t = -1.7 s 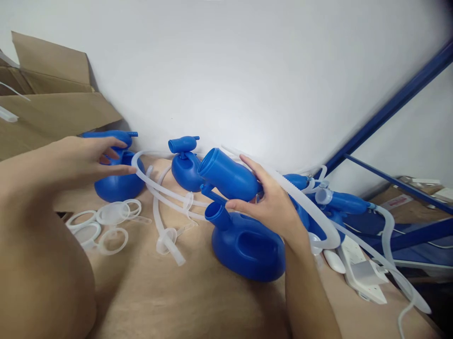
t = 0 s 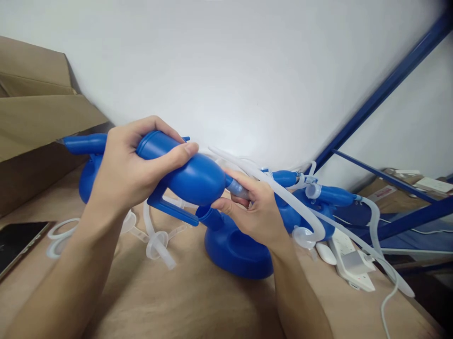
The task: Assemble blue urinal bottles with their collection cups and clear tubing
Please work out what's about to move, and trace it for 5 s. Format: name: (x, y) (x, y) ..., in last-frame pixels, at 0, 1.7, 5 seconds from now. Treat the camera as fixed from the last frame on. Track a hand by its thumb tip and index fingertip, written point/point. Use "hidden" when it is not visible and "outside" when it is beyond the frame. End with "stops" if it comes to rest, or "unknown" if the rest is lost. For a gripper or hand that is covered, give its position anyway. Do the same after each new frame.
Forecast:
large blue collection cup with handle: hidden (66, 263) (48, 250)
clear corrugated tube: (297, 204) (333, 190) (297, 206)
left hand: (197, 143)/(179, 150) (107, 219)/(116, 213) (155, 169)/(140, 149)
right hand: (206, 201)/(210, 168) (248, 181)/(252, 145) (225, 201)/(227, 198)

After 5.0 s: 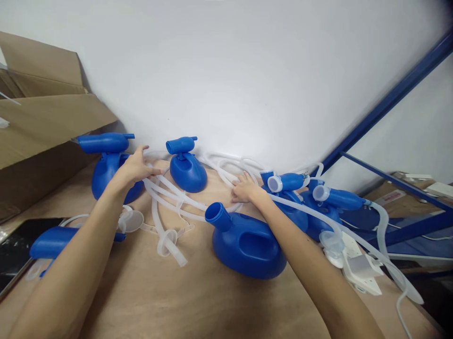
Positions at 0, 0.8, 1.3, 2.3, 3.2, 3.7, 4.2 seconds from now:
blue urinal bottle with open neck: (248, 244) (250, 245) (236, 247) (213, 186) (229, 185) stops
clear corrugated tube: (304, 209) (314, 213) (330, 264) (346, 147) (410, 129) (316, 225) (243, 299)
left hand: (165, 169)/(149, 148) (216, 224)/(226, 214) (204, 222)/(215, 210) (184, 151)/(178, 151) (234, 179)/(222, 175) (240, 175)/(227, 149) (201, 145)/(204, 139)
right hand: (231, 201)/(233, 198) (224, 188)/(218, 182) (240, 231)/(235, 208) (381, 182)/(375, 178) outside unknown

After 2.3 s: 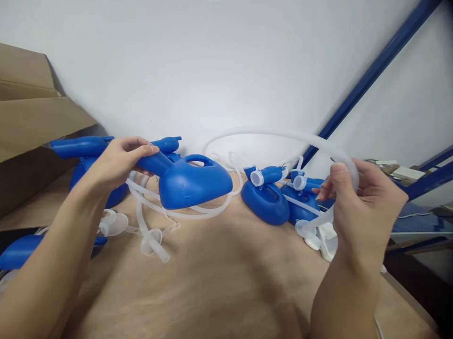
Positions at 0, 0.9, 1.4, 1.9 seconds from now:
blue urinal bottle with open neck: (193, 182) (212, 181) stops
clear corrugated tube: (304, 137) (348, 118) (279, 208) (221, 284)
left hand: (162, 149)/(157, 151) (217, 175)/(205, 172) (220, 170)/(208, 147) (177, 143)/(180, 137)
right hand: (331, 166)/(329, 162) (406, 168)/(424, 160) unknown

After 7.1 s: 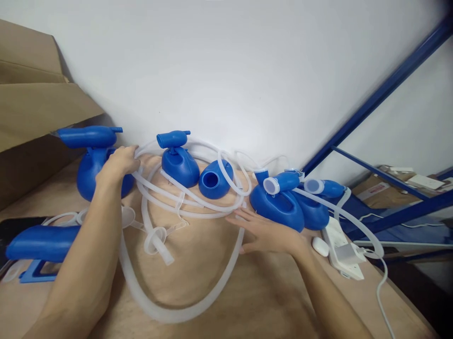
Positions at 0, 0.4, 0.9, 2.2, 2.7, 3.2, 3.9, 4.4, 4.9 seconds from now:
clear corrugated tube: hidden (173, 296) (163, 312) (188, 217) (196, 212) (205, 233) stops
blue urinal bottle with capped neck: (277, 206) (277, 206) (277, 206) (277, 206) (277, 206) (277, 206) (280, 211) (284, 231) (300, 256)
small blue collection cup: (287, 181) (287, 181) (287, 181) (287, 181) (287, 181) (287, 181) (287, 182) (284, 192) (277, 204)
white rim ring: (271, 186) (271, 186) (271, 186) (271, 186) (271, 186) (271, 186) (272, 186) (265, 192) hidden
right hand: (239, 249)/(226, 220) (244, 210)/(238, 205) (232, 213)/(229, 208) (240, 163)/(238, 159) (234, 173)/(238, 168) unknown

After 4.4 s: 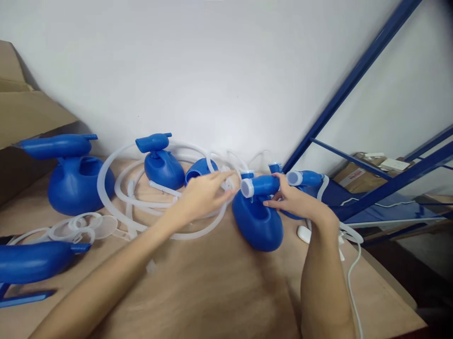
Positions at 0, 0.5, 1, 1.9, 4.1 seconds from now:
blue urinal bottle with capped neck: (258, 221) (256, 240) (254, 242) (257, 244) (257, 246)
small blue collection cup: (264, 186) (256, 197) (245, 196) (256, 194) (256, 196)
white rim ring: (247, 187) hidden hidden (245, 193) (245, 197)
left hand: (231, 187)/(230, 171) (246, 184)/(241, 196) (234, 193)/(238, 190) (248, 209)/(245, 207) unknown
right hand: (264, 200)/(270, 174) (248, 204)/(259, 185) (239, 203)/(247, 187) (249, 202)/(252, 184) (246, 206)/(250, 184)

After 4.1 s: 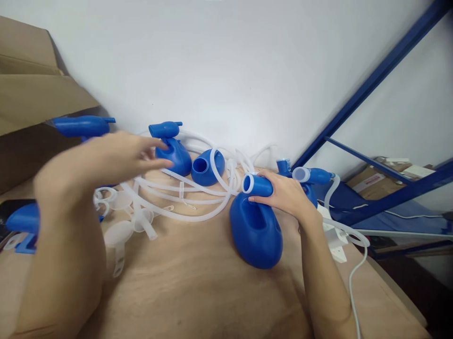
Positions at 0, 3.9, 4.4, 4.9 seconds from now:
white rim ring: (248, 184) (94, 251) stops
right hand: (249, 196)/(255, 176) (288, 181)/(286, 184) stops

